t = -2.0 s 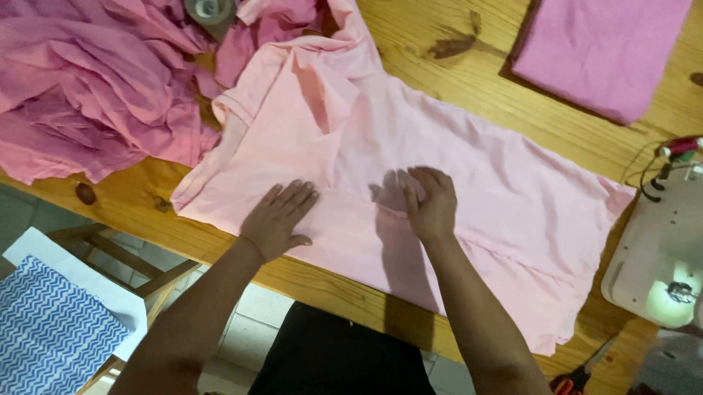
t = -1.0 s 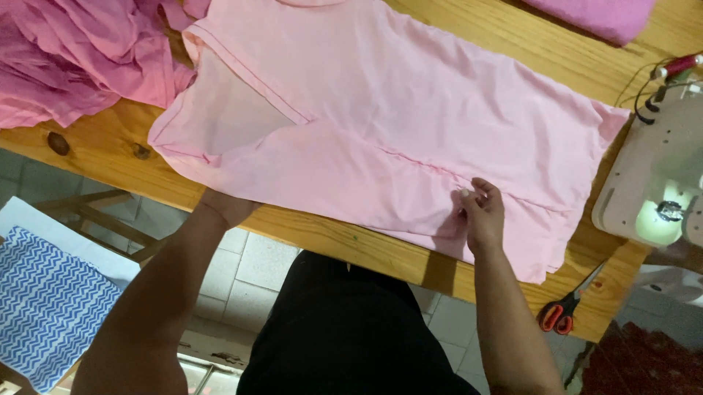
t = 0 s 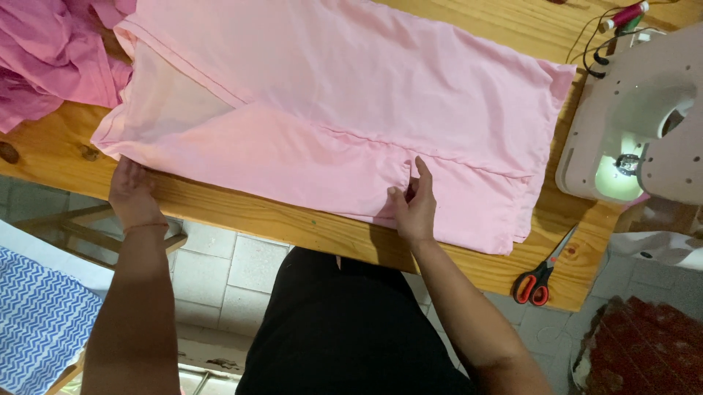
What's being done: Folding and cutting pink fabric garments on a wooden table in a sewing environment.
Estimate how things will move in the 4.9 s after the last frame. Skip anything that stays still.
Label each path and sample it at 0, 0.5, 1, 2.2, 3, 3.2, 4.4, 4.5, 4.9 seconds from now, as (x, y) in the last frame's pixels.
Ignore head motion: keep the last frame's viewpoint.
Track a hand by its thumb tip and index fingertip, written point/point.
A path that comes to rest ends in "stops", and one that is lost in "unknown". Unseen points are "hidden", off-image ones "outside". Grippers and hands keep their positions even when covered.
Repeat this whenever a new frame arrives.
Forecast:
light pink garment: (335, 121) (339, 123) (340, 124) (332, 89) (321, 120) (328, 125) (317, 133) (315, 138) (321, 119)
left hand: (142, 177)/(125, 151) (254, 138)/(242, 127) (247, 128)/(242, 103) outside (170, 130)/(202, 129) (151, 73)/(163, 61) (157, 36)/(156, 39) (161, 37)/(146, 26) (232, 72)/(224, 21)
right hand: (393, 187)/(418, 159) (398, 181)/(416, 152) (391, 180)/(420, 150) (493, 44)/(496, 16) (466, 157)/(457, 144) (442, 160)/(447, 157) (499, 164)/(505, 159) (494, 174)/(498, 158) (375, 123)/(417, 85)

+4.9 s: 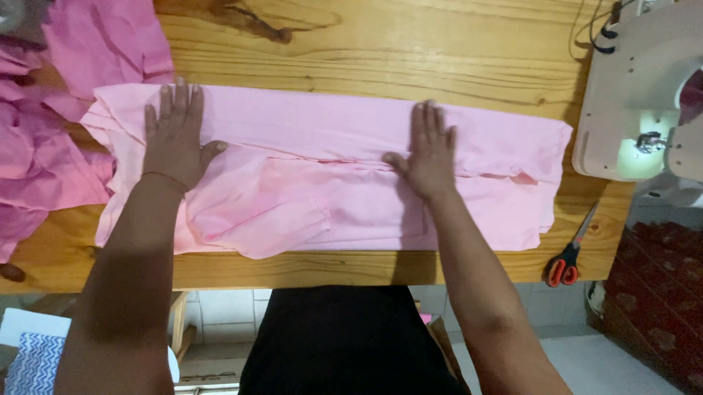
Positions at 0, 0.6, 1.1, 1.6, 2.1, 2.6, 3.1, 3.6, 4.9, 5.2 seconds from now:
light pink garment: (330, 170) (346, 172) (354, 174) (350, 181) (343, 174) (335, 175) (357, 178) (359, 177) (269, 174) (274, 178)
left hand: (225, 145)/(200, 92) (196, 108)/(191, 118) (199, 95)/(192, 122) (201, 90)/(193, 100) (180, 123)/(176, 106) (250, 124)/(243, 84) (336, 167)/(315, 110) (543, 207)/(538, 162) (402, 208)/(384, 153) (410, 208)/(380, 154)
right hand: (385, 160)/(421, 110) (308, 246)/(290, 211) (322, 227)/(305, 209) (412, 166)/(407, 158) (419, 153)/(425, 151) (347, 154)/(364, 113) (520, 189)/(564, 172) (545, 186)/(557, 183) (433, 172)/(430, 172) (413, 198)/(419, 175)

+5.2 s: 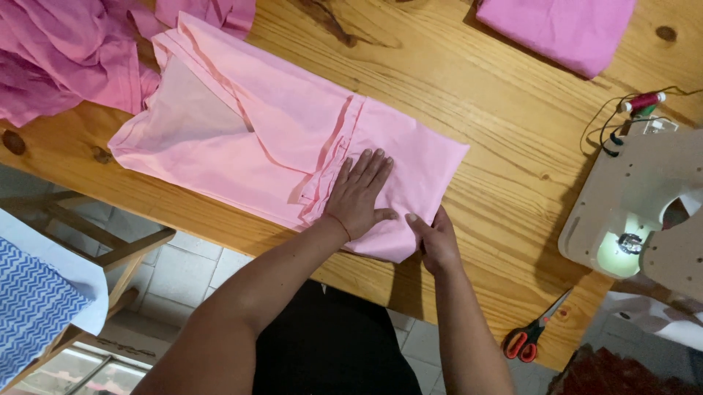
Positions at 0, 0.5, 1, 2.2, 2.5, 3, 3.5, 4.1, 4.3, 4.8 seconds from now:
light pink garment: (291, 148) (356, 186) (310, 160) (312, 154) (363, 138) (361, 140) (362, 144) (430, 161) (548, 41) outside
left hand: (402, 221)/(393, 164) (420, 231)/(436, 206) (255, 173)/(262, 142) (247, 175)/(234, 166) (284, 194)/(268, 190) (299, 191)/(290, 189) (308, 207)/(296, 196) (381, 119)/(388, 106) outside (464, 55)/(466, 19)
right hand: (408, 214)/(419, 198) (419, 250)/(441, 208) (333, 232)/(334, 204) (341, 116)/(345, 98) (429, 159)/(443, 126) (433, 197)/(441, 198) (430, 200)/(449, 191) (523, 164)/(516, 149) (657, 57)/(665, 54) (588, 63)/(638, 39)

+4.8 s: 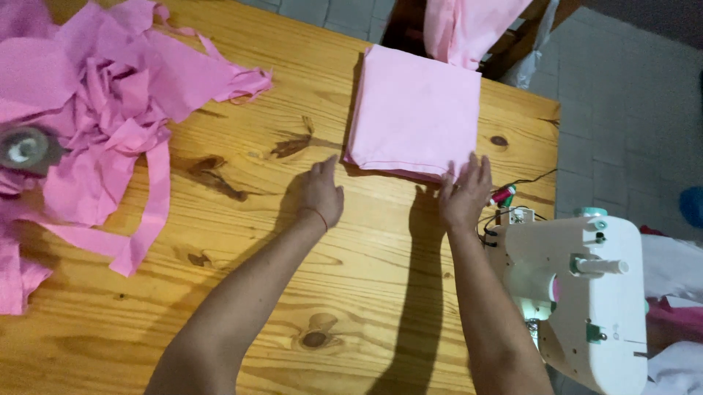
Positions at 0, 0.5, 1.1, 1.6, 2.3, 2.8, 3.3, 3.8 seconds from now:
dark pink garment: (16, 274) (16, 274) outside (240, 384) (271, 310) (270, 297) (256, 366) (321, 340)
left hand: (340, 190)/(334, 163) outside outside outside outside/(234, 387) outside/(236, 388) outside outside
right hand: (442, 179)/(469, 158) (341, 257)/(346, 247) (19, 390)/(34, 322) (218, 366)/(235, 326) outside/(410, 375) outside outside outside

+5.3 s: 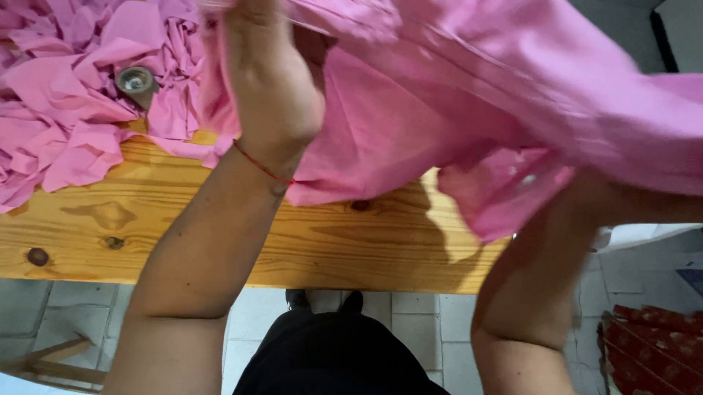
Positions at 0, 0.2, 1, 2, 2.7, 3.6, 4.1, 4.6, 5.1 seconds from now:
dark pink garment: (439, 99) (380, 120) (315, 169) (325, 165) (342, 172) (415, 166) (482, 124) (357, 164) (348, 177)
left hand: outside (192, 44)/(210, 25) (244, 236)/(245, 235) (246, 198)/(249, 197) (285, 239)/(286, 224) (318, 125)/(316, 121) (522, 240)/(511, 220) (201, 160)/(192, 162) (196, 221)/(195, 227)
right hand: (640, 177)/(679, 144) (364, 254)/(339, 227) (412, 175)/(413, 155) (438, 197)/(441, 178) (433, 209)/(427, 198) (529, 174)/(531, 160) (477, 11)/outside (361, 121)/(351, 102) (446, 237)/(446, 208)

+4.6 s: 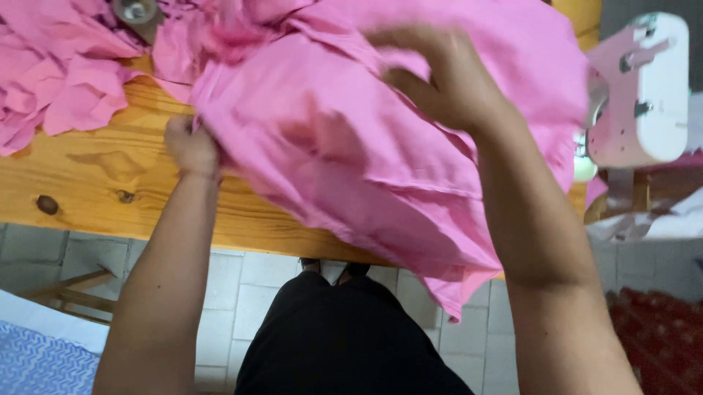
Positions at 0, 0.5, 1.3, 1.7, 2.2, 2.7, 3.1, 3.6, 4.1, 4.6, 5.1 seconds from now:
dark pink garment: (384, 132) (371, 143) (362, 163) (366, 166) (370, 165) (364, 164) (361, 161) (371, 152) stops
red and black scissors: (534, 249) (534, 249) (536, 228) (536, 232) (490, 263) (470, 243) (435, 232) (444, 164) (412, 166) (404, 167) (450, 153)
left hand: (210, 116)/(199, 119) (205, 178)/(205, 184) (311, 240)/(302, 245) (358, 192)/(358, 193) (346, 214)/(347, 214) (337, 198)/(341, 192) (358, 200)/(354, 198) (350, 201)/(348, 197) (354, 200)/(353, 202) (358, 202)/(357, 205) (368, 197)/(371, 186)
right hand: (402, 90)/(392, 64) (472, 220)/(476, 187) (526, 236)/(548, 234) (541, 236)/(548, 231) (491, 271)/(498, 261) (457, 285)/(442, 275) (422, 283)/(423, 257) (465, 202)/(459, 171) (429, 194)/(426, 174) (425, 183)/(426, 178) (441, 196)/(455, 180)

